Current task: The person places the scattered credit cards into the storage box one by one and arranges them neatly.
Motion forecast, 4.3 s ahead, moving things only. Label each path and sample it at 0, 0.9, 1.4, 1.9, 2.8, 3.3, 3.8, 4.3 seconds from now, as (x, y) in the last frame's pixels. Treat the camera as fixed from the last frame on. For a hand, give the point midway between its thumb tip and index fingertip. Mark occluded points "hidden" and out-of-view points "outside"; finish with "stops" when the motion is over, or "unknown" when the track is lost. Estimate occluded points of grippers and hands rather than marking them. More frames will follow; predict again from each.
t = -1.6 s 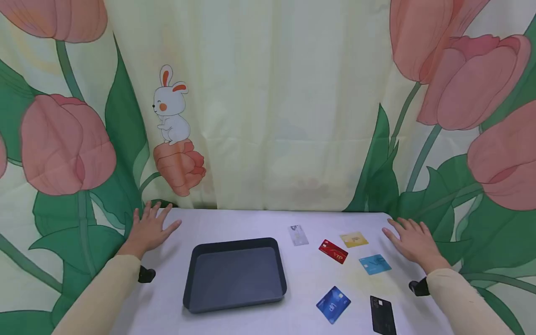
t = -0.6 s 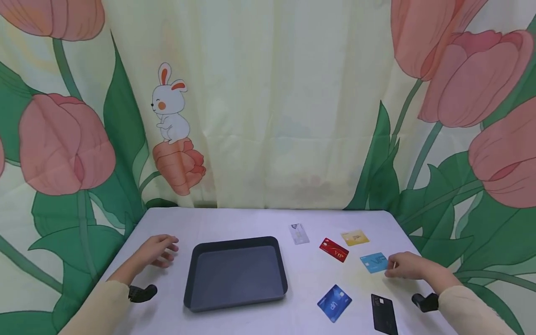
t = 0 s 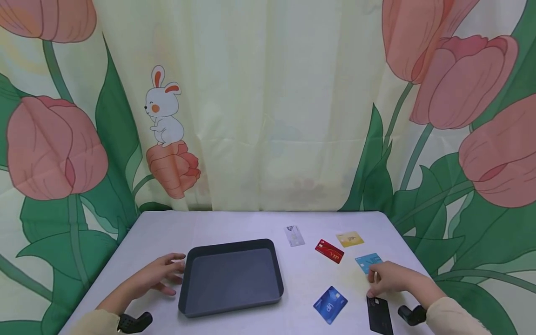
black credit card: (379, 315) (379, 315) (374, 315) (352, 304) (320, 261) (293, 259) (267, 263) (248, 271)
right hand: (372, 289) (368, 303) (370, 303) (358, 289) (334, 254) (308, 254) (282, 259) (264, 265)

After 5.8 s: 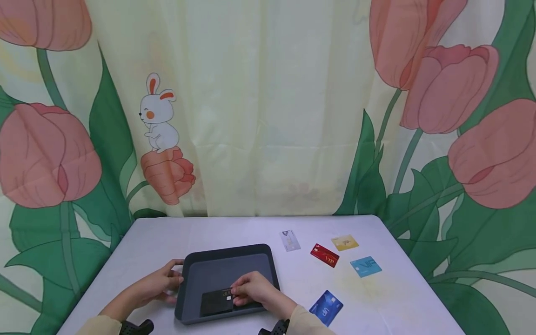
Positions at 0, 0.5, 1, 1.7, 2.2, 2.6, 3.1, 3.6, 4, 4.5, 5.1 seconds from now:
black credit card: (217, 301) (212, 305) (208, 307) stops
right hand: (232, 295) (227, 299) (223, 302) (220, 302) (221, 302) (220, 303) (221, 301) (234, 286) (272, 263) (323, 266) (330, 289)

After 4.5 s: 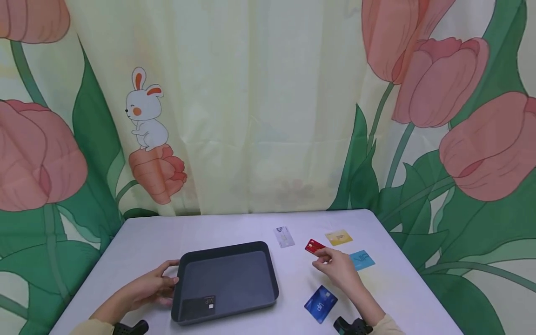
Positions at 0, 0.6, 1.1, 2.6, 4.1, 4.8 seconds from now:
dark blue credit card: (321, 303) (321, 303) (320, 304) (321, 296) (295, 266) (280, 265)
right hand: (317, 262) (325, 284) (325, 298) (332, 292) (309, 264) (294, 262)

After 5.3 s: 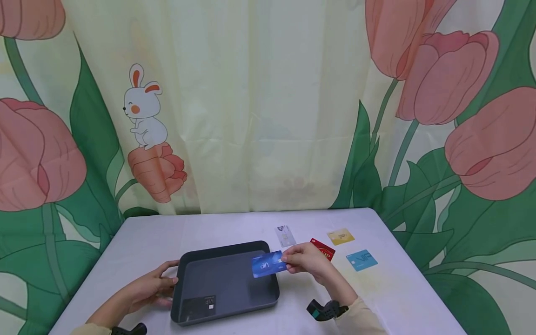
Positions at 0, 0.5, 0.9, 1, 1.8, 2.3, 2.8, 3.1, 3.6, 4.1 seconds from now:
dark blue credit card: (269, 264) (257, 269) (253, 268) (252, 269) (242, 273) (236, 275) (232, 274) (230, 277) (223, 282) (221, 286)
right hand: (284, 260) (273, 264) (269, 265) (267, 266) (257, 269) (251, 271) (248, 271) (245, 273) (238, 279) (234, 283)

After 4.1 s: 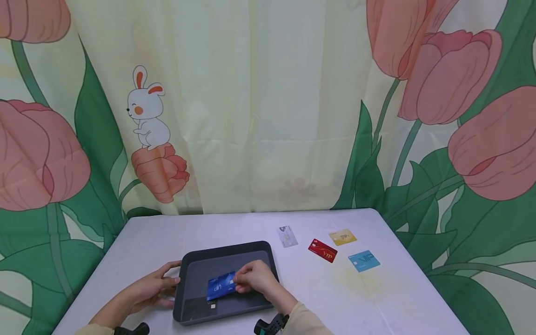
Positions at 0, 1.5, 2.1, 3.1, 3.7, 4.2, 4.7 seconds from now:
dark blue credit card: (223, 286) (205, 294) stops
right hand: (235, 283) (223, 290) (223, 289) (263, 266) (294, 260) (320, 262) (345, 261)

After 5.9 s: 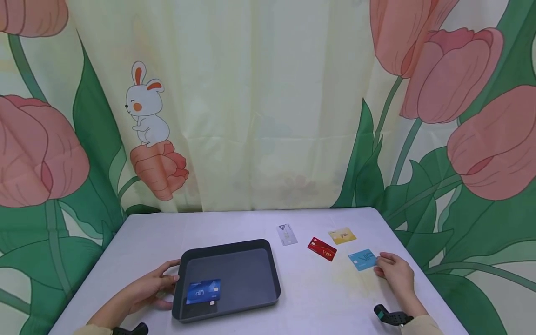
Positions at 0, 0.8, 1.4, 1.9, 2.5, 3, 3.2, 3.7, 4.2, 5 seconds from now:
light teal credit card: (363, 260) (363, 261) (363, 264) (360, 252) (337, 248) (322, 244) (311, 245) (289, 246) (261, 255) (238, 254)
right hand: (385, 259) (373, 263) (373, 267) (369, 252) (351, 246) (334, 241) (324, 241) (299, 241) (274, 254) (251, 253)

